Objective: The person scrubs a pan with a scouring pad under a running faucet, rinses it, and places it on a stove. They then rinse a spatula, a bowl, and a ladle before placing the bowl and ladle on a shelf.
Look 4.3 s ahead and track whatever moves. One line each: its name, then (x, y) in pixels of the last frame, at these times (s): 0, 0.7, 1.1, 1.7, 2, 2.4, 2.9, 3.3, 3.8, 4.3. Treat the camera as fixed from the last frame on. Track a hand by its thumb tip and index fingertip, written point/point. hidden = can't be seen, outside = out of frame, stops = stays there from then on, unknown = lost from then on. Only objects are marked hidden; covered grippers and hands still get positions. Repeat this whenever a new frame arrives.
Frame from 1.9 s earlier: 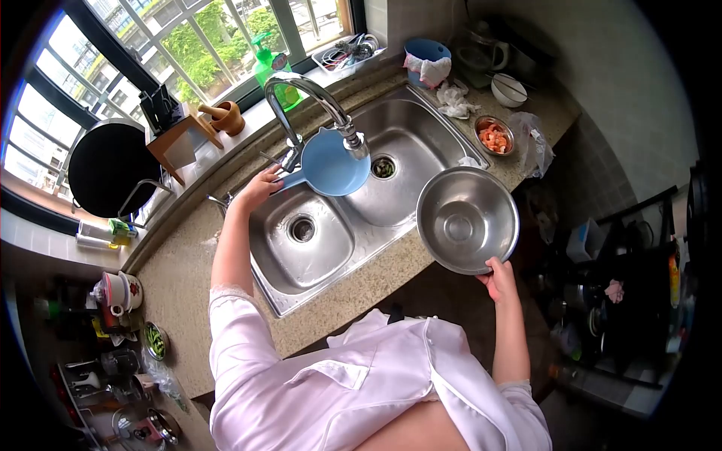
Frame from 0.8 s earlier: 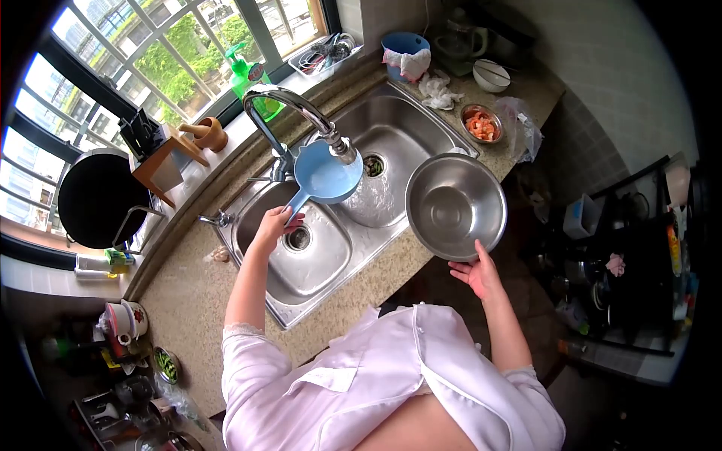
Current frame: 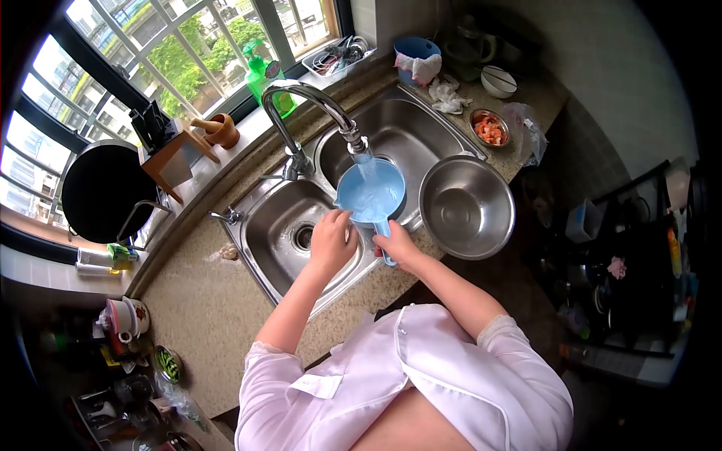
blue plastic ladle: (371, 191) (366, 182) (363, 183) (367, 185) (364, 182) (367, 175) (374, 170) (372, 168) (346, 189) (371, 184)
left hand: (354, 228)/(350, 209) (381, 212)/(391, 210) (376, 204)/(371, 178) (383, 220)/(397, 194) (376, 201)/(372, 178) (387, 202)/(395, 204) (357, 193)/(358, 187) (377, 191)/(378, 196) (302, 189)/(290, 179) (273, 168)/(255, 164)
right hand: (374, 237)/(377, 232) (372, 234)/(374, 222) (373, 231)/(372, 220) (378, 241)/(380, 230) (376, 231)/(378, 220) (376, 226)/(378, 214) (377, 214)/(385, 209) (366, 205)/(370, 200) (371, 208)/(376, 209) (365, 217)/(370, 217)

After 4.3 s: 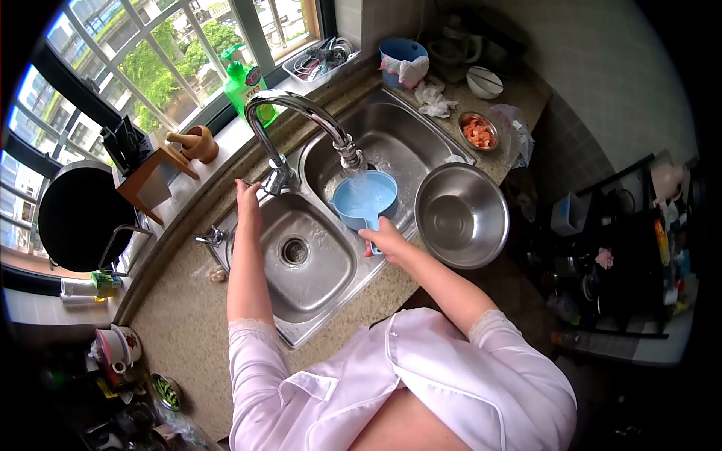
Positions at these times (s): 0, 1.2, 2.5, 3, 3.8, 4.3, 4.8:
blue plastic ladle: (364, 197) (432, 157) (550, 321) (566, 331) (580, 302) (579, 306) (571, 312)
large stainless steel bowl: (461, 215) (466, 217) (544, 314) (573, 331) (592, 299) (592, 302) (584, 307)
left hand: (257, 183)/(237, 179) (437, 249)/(418, 241) (510, 326)/(512, 322) (551, 335)/(550, 332) (574, 310)/(573, 305) (576, 322)/(573, 319) (569, 329)/(565, 327)
right hand: (360, 233)/(364, 232) (427, 216)/(433, 206) (543, 345)/(542, 345) (577, 367)/(575, 367) (592, 292)/(590, 294) (597, 274)/(595, 271) (599, 273)/(598, 271)

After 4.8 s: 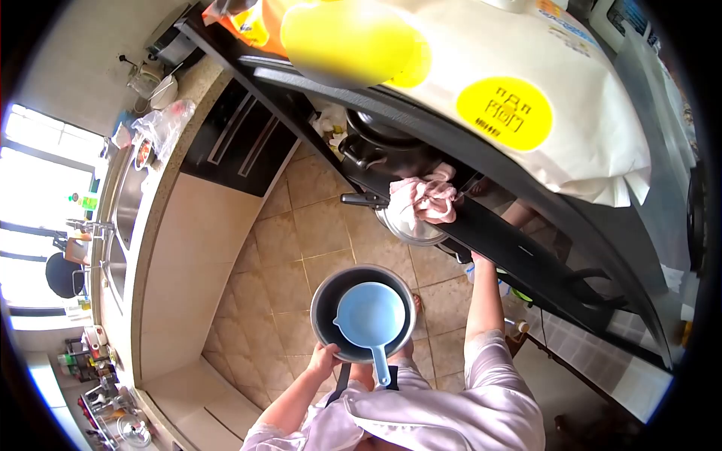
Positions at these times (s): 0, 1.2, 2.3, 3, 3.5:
blue plastic ladle: (369, 315) (343, 331) (471, 277) hidden hidden
large stainless steel bowl: (362, 313) (339, 323) (472, 275) hidden hidden
light blue round grater with handle: hidden (324, 339) (479, 270) hidden hidden
left hand: (338, 347)/(340, 341) (313, 355)/(316, 341) (324, 344)/(323, 337) (326, 356)/(327, 350) (291, 367)/(292, 358)
right hand: (495, 224)/(492, 220) (362, 395)/(359, 399) (483, 307)/(482, 309) (505, 244)/(502, 238) (426, 309)/(428, 311)

